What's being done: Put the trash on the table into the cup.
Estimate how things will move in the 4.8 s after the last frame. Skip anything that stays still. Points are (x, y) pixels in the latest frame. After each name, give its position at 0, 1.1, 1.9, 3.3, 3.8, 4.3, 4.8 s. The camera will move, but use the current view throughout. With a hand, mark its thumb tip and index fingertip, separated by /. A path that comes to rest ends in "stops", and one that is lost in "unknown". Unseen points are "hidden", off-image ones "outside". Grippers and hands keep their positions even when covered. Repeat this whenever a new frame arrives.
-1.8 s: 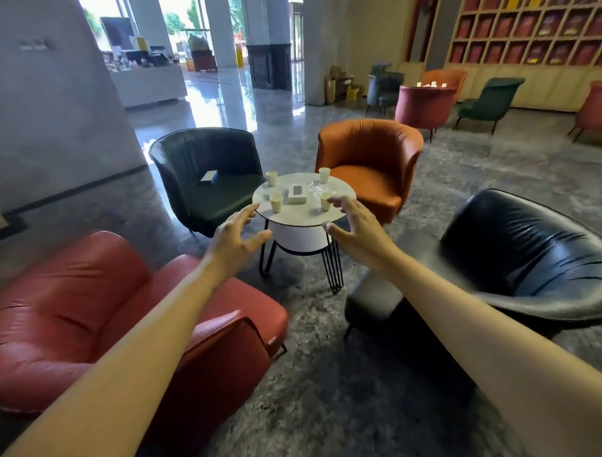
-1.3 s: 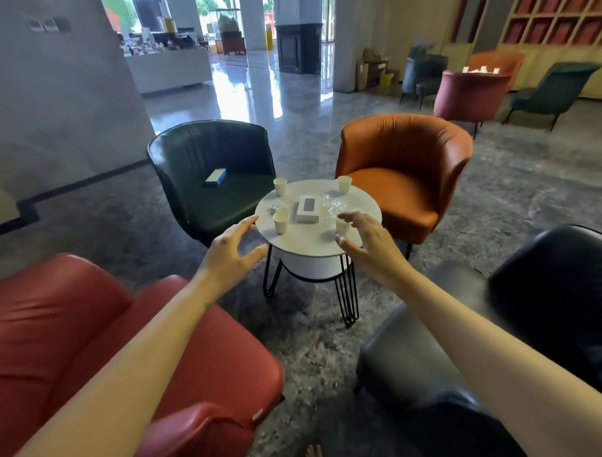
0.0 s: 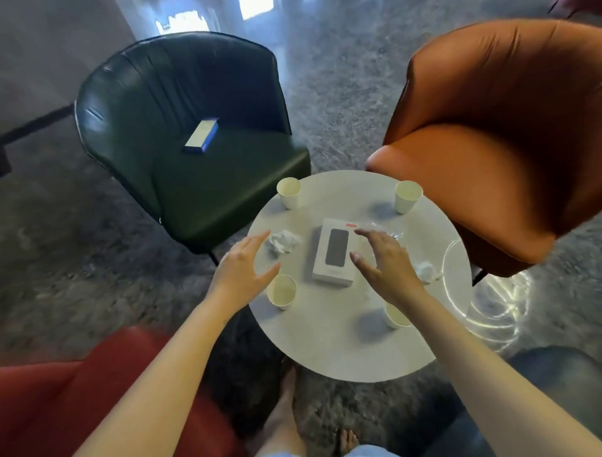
crumpled white tissue: (283, 242) (285, 244) (334, 231) (364, 232) (338, 229) (313, 215) (302, 213)
crumpled white tissue: (426, 272) (426, 272) (426, 272) (388, 240) (342, 224) (315, 211) (302, 213)
clear plastic wrapper: (386, 237) (386, 237) (377, 254) (373, 232) (341, 234) (317, 219) (302, 214)
left hand: (280, 260)/(267, 224) (279, 243)/(283, 238) (335, 229)/(345, 221) (381, 231)/(376, 230) (350, 227)/(350, 219) (323, 214)/(322, 201) (310, 218)/(307, 199)
right hand: (351, 249)/(355, 226) (323, 234)/(330, 220) (390, 271)/(379, 262) (385, 246)/(385, 233) (335, 241)/(358, 207) (301, 236)/(317, 205) (297, 215)/(297, 209)

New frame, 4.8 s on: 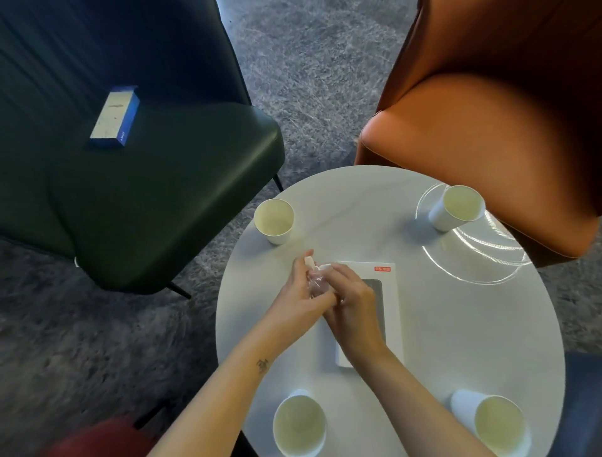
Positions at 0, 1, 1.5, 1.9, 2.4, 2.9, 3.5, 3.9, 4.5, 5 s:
white paper cup: (275, 221) (290, 240) (308, 242) (303, 260) (267, 353) (279, 374) stops
white paper cup: (300, 424) (300, 424) (300, 424) (300, 424) (300, 424) (300, 424) (371, 406) (471, 416) (462, 392) (391, 230)
white paper cup: (495, 423) (495, 423) (495, 423) (495, 423) (495, 423) (495, 423) (495, 423) (493, 421) (490, 430) (394, 250)
clear plastic wrapper: (318, 283) (299, 241) (308, 245) (305, 260) (267, 352) (268, 366) stops
left hand: (333, 289)/(318, 246) (304, 263)/(292, 220) (313, 265)/(301, 225) (321, 280)/(301, 239) (290, 365)/(254, 331) (291, 449)/(244, 399) (394, 435)/(367, 378) (500, 452)/(475, 382) (486, 429)/(481, 360) (410, 253)/(397, 195)
right hand: (309, 287)/(307, 276) (301, 252)/(292, 231) (294, 253)/(294, 262) (298, 287)/(299, 266) (302, 452)/(300, 385) outside/(303, 413) (436, 454)/(449, 382) (471, 437)/(499, 383) (442, 427)/(501, 372) (443, 232)/(483, 203)

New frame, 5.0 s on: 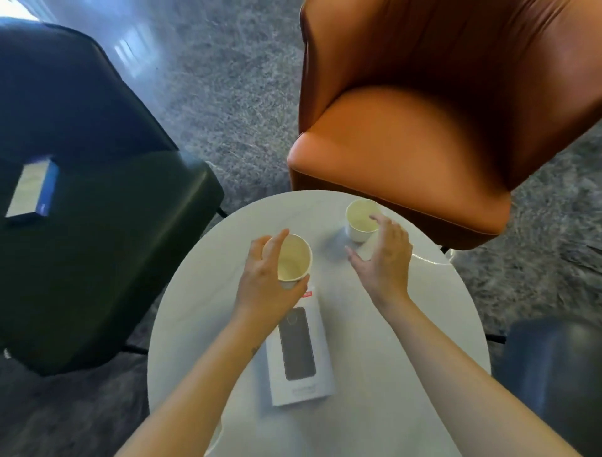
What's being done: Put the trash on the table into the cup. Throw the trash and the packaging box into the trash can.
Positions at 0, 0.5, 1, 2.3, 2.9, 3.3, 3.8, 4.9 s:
white paper cup: (214, 435) (214, 435) (214, 435) (224, 441) (238, 449) (238, 424) (161, 428) outside
white paper cup: (292, 258) (297, 245) (348, 287) (266, 399) hidden hidden hidden hidden
white paper cup: (293, 278) (292, 265) (358, 310) hidden hidden hidden hidden hidden
white paper cup: (362, 221) (354, 228) (365, 311) (266, 435) hidden hidden hidden hidden
white power bank box: (297, 344) (297, 344) (297, 344) (297, 344) (297, 344) (288, 322) (246, 337) outside
clear plastic wrapper: (195, 422) (195, 422) (195, 422) (225, 445) (238, 450) (238, 425) (161, 428) outside
left hand: (310, 277)/(286, 225) (315, 258)/(292, 212) (375, 318)/(357, 261) outside/(216, 395) outside/(205, 401) (263, 443)/(227, 408) (199, 439)/(141, 407) outside
right hand: (345, 247)/(371, 214) (335, 242)/(372, 206) (327, 313)/(371, 265) (230, 443)/(241, 396) (300, 412)/(297, 374) (254, 366)/(287, 311) (238, 391)/(255, 331) outside

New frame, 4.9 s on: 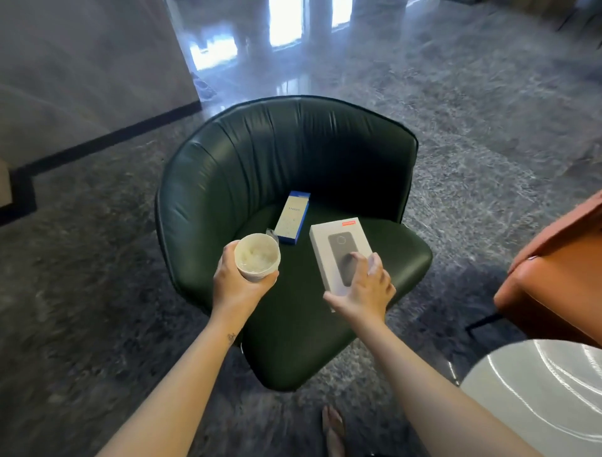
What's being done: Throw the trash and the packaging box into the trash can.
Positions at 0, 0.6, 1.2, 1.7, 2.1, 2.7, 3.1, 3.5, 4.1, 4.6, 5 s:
white paper cup: (257, 256) (260, 207) (267, 215) (258, 214) (258, 217) (278, 232) (278, 238) (279, 237) (276, 239) (277, 240) (281, 240)
white power bank box: (342, 256) (305, 205) (330, 234) (327, 233) (327, 233) (327, 233) (327, 233) (323, 237) (312, 228) (303, 229) (306, 225)
blue and white Anker box: (293, 218) (293, 218) (293, 218) (292, 214) (293, 215) (293, 233) stops
clear plastic wrapper: (257, 255) (260, 207) (267, 215) (258, 214) (258, 217) (278, 232) (278, 238) (279, 237) (276, 239) (277, 240) (281, 240)
left hand: (278, 272)/(245, 241) (274, 217)/(253, 198) (279, 222)/(262, 208) (269, 219)/(253, 207) (269, 222)/(253, 211) (288, 240)/(274, 226) (289, 245)/(273, 231) (290, 244)/(274, 231) (286, 247)/(270, 231) (285, 245)/(274, 229) (289, 245)/(277, 230)
right hand: (326, 290)/(353, 252) (292, 226)/(312, 204) (312, 251)/(333, 236) (278, 226)/(298, 218) (278, 229)/(304, 223) (290, 253)/(304, 238) (323, 239)/(343, 231) (316, 246)/(342, 244) (313, 236)/(325, 237) (283, 258)/(311, 233) (289, 249)/(316, 225)

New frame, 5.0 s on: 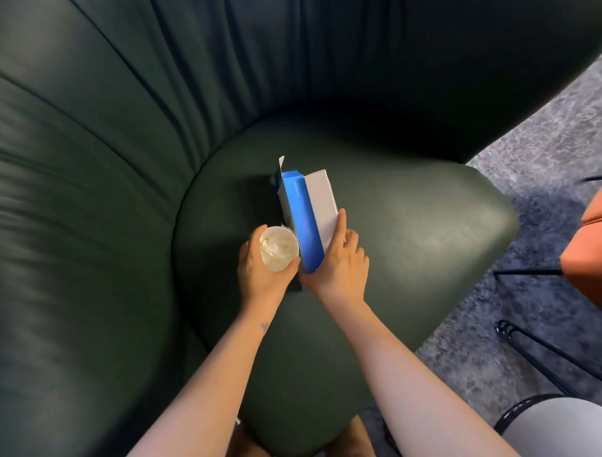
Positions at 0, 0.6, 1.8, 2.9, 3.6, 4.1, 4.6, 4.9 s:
white power bank box: (323, 207) (336, 198) hidden hidden hidden hidden hidden hidden
blue and white Anker box: (301, 221) (312, 212) hidden hidden hidden hidden hidden hidden
right hand: (296, 263)/(346, 211) (309, 264)/(355, 205) unknown

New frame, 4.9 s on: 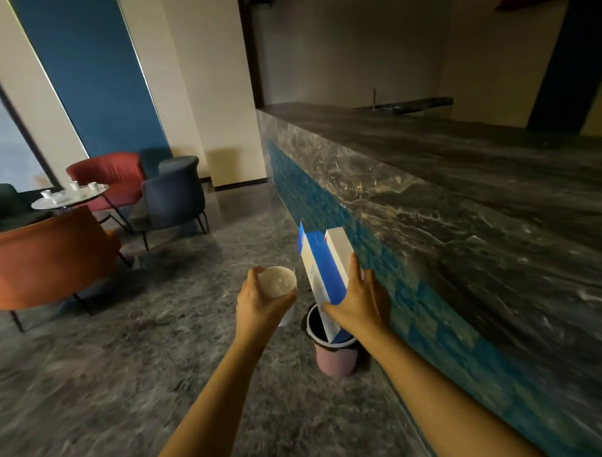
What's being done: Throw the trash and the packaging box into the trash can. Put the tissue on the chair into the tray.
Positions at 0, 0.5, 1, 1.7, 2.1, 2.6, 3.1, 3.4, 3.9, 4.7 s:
white paper cup: (277, 284) (297, 213) (311, 246) (320, 305) (325, 307) (317, 282) (307, 251) hidden hidden hidden
white power bank box: (340, 256) (346, 232) (357, 284) (347, 339) (349, 334) (349, 334) (349, 334) hidden hidden hidden
blue and white Anker box: (323, 276) (331, 242) (339, 283) (331, 333) (336, 314) (336, 314) (336, 314) hidden hidden hidden
clear plastic wrapper: (277, 283) (299, 226) (313, 251) (320, 300) (324, 301) hidden hidden hidden hidden hidden
left hand: (300, 287)/(275, 270) (310, 230)/(296, 221) (319, 255)/(312, 246) (326, 303)/(317, 296) (330, 304)/(322, 297) (327, 291)/(321, 284) (296, 221)/(289, 213) (246, 176)/(235, 169) (108, 154)/(88, 145) outside
right hand: (318, 299)/(356, 248) (323, 244)/(350, 217) (326, 273)/(352, 261) (331, 311)/(348, 307) (336, 304)/(349, 302) (333, 291)/(343, 287) (304, 219)/(310, 211) (255, 173)/(259, 166) (126, 149)/(125, 141) outside

